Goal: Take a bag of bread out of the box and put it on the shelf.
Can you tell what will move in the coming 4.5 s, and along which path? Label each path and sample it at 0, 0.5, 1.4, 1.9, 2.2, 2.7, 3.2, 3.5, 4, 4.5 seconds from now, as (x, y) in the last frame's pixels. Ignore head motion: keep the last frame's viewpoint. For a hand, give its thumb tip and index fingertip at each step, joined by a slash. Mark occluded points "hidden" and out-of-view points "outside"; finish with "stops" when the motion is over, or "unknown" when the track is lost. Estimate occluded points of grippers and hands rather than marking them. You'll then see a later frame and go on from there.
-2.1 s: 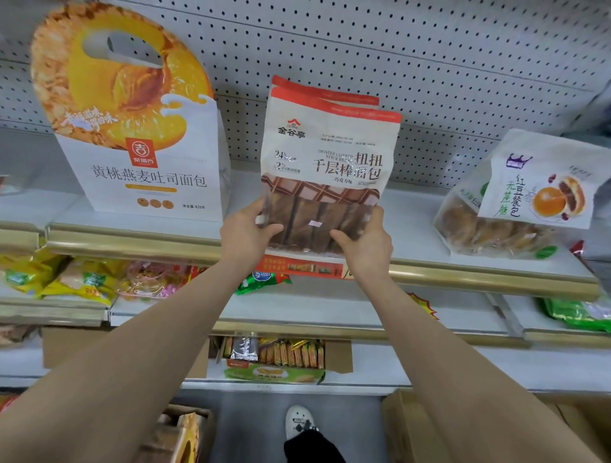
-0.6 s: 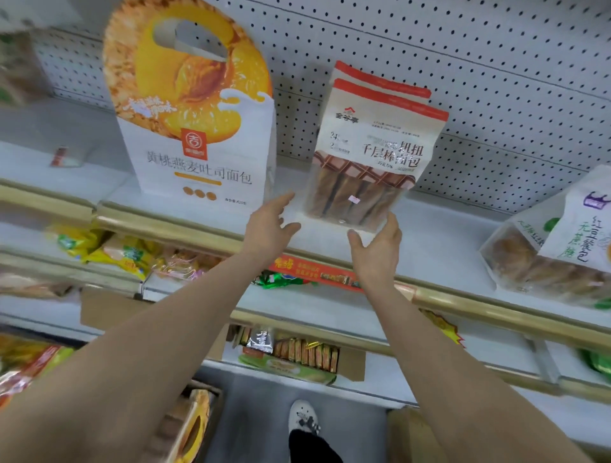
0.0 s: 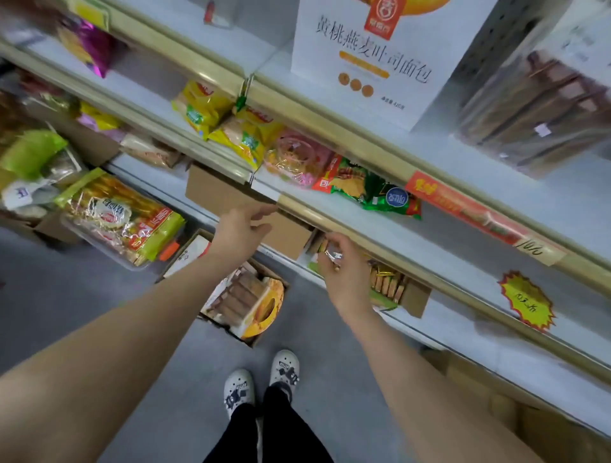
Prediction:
chocolate bread stick bag with red top: (234, 294) (234, 294) (226, 288) (224, 288) (228, 287) (241, 271) (276, 236) (320, 212) (440, 183) (568, 121)
left hand: (267, 226)/(275, 209) (219, 304)/(219, 292) (225, 313)/(218, 314) (229, 315)/(223, 314) (218, 312)/(210, 311) (211, 299)/(202, 299) (226, 269)/(213, 258) (271, 250)/(248, 188) (394, 220)/(395, 123) (505, 154)/(560, 52)
right hand: (322, 255)/(326, 238) (262, 291)/(262, 275) (245, 290)/(248, 270) (239, 293)/(243, 278) (240, 294)/(246, 277) (249, 290)/(268, 274) (286, 280)/(305, 267) (339, 262)/(388, 222) (475, 258)/(580, 214) (591, 210)/outside

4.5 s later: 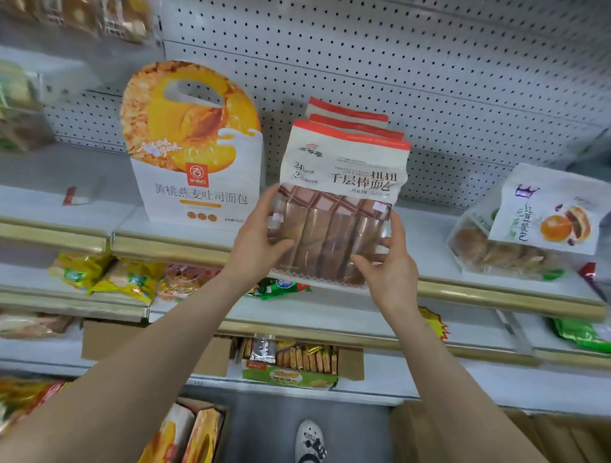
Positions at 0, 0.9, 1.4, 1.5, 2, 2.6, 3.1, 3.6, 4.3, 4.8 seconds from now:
chocolate bread stick bag with red top: (355, 131) (355, 131) (354, 130) (355, 129) (354, 122) (350, 116) (343, 121) stops
chocolate bread stick bag with red top: (336, 203) (344, 198) (345, 194) (345, 192) (343, 184) (341, 175) (339, 185) stops
peach oat toast bag with handle: (202, 436) (202, 436) (202, 436) (202, 436) (202, 436) (202, 436) (202, 436) (202, 436) (202, 436) (187, 453)
left hand: (290, 240)/(279, 184) (306, 239)/(295, 189) (289, 252)/(318, 224) (288, 253)/(319, 221) (293, 238)/(321, 212) (296, 224)/(320, 205) (256, 270)/(286, 230) (138, 364)/(150, 316) outside outside
right hand: (355, 255)/(392, 210) (360, 254)/(388, 213) (353, 260)/(344, 227) (353, 257)/(345, 224) (354, 247)/(345, 215) (361, 239)/(344, 206) (326, 266)/(312, 228) (213, 347)/(191, 318) (194, 421)/(166, 411) (214, 407)/(197, 409)

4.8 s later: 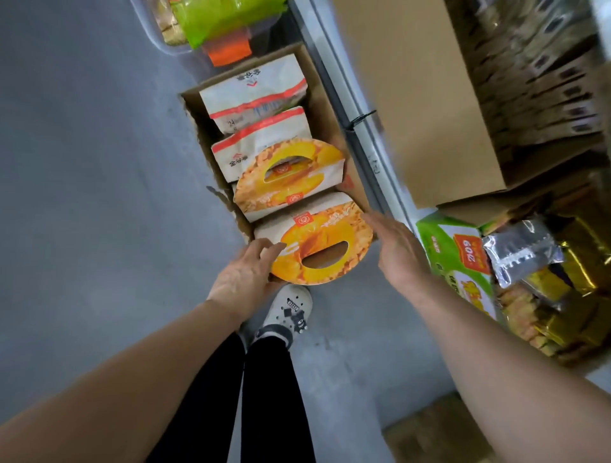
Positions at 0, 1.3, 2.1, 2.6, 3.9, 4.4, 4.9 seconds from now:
peach oat toast bag with handle: (315, 239) (322, 224) hidden hidden hidden hidden hidden
left hand: (284, 281)/(283, 243) (238, 214)/(233, 226) unknown
right hand: (388, 240)/(367, 212) (406, 222)/(416, 228) unknown

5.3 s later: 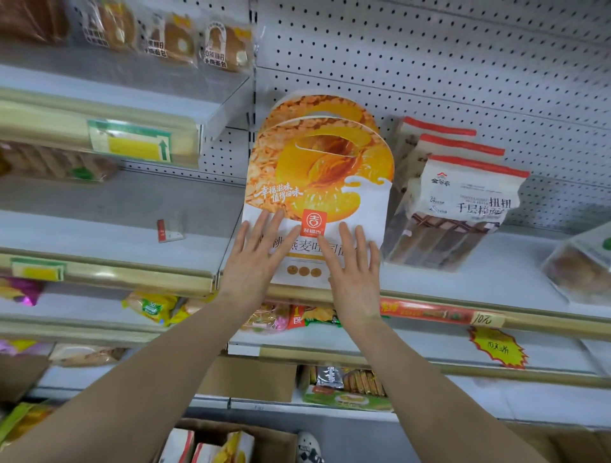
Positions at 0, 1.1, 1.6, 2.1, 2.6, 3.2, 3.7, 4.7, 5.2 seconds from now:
peach oat toast bag with handle: (315, 202) (311, 162) (314, 114) stops
peach oat toast bag with handle: (236, 448) (236, 448) (236, 448) (236, 448) (236, 448) (236, 448) outside outside (247, 444)
peach oat toast bag with handle: (320, 108) (316, 88) stops
left hand: (253, 270)/(292, 222) (260, 228)/(290, 191) (261, 273)/(274, 234) (214, 399)/(225, 365) outside outside outside outside (189, 433)/(182, 417)
right hand: (343, 279)/(326, 232) (333, 228)/(320, 208) (331, 306)/(311, 265) (298, 423)/(276, 390) outside (252, 458)/(238, 435) (240, 443)/(240, 437) (281, 450)/(288, 445) (303, 425)/(311, 424)

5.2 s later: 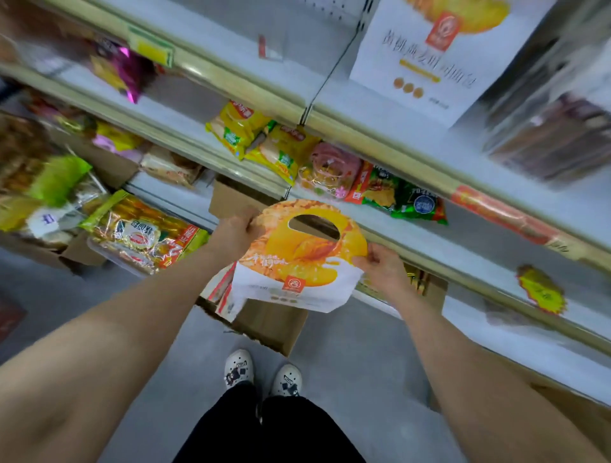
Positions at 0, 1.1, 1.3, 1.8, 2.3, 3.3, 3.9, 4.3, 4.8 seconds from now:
peach oat toast bag with handle: (301, 256) (435, 96) (452, 66) (435, 73) (437, 71) (434, 58) (437, 65) (443, 57) (443, 57)
left hand: (261, 227)/(256, 216) outside outside outside (393, 67)/outside (364, 88)/(432, 36) (356, 103)/(422, 46) (301, 169)/(325, 133) (241, 264)/(238, 236)
right hand: (351, 260)/(357, 262) (601, 39)/(610, 47) outside (575, 12)/(574, 24) (474, 113)/(536, 70) (452, 129)/(453, 70) (444, 138)/(449, 83) (360, 205)/(355, 156) (290, 273)/(277, 235)

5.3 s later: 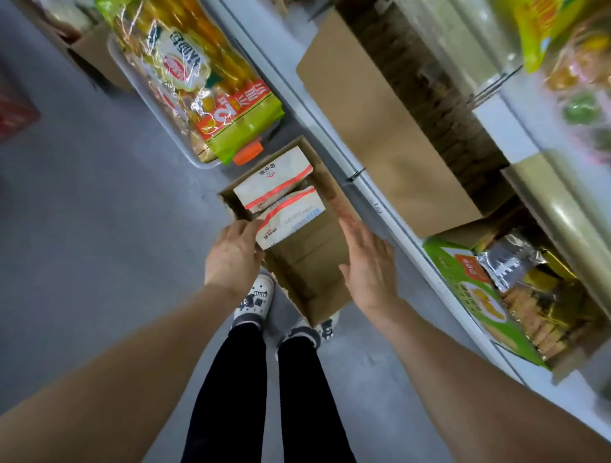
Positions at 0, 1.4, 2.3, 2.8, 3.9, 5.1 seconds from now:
milk bread stick bag with green band: (289, 217) (296, 233) (462, 333) hidden hidden hidden
left hand: (262, 250)/(259, 217) (266, 239)/(263, 238) (432, 97)/(418, 40) unknown
right hand: (341, 264)/(345, 217) (331, 233)/(333, 226) outside unknown

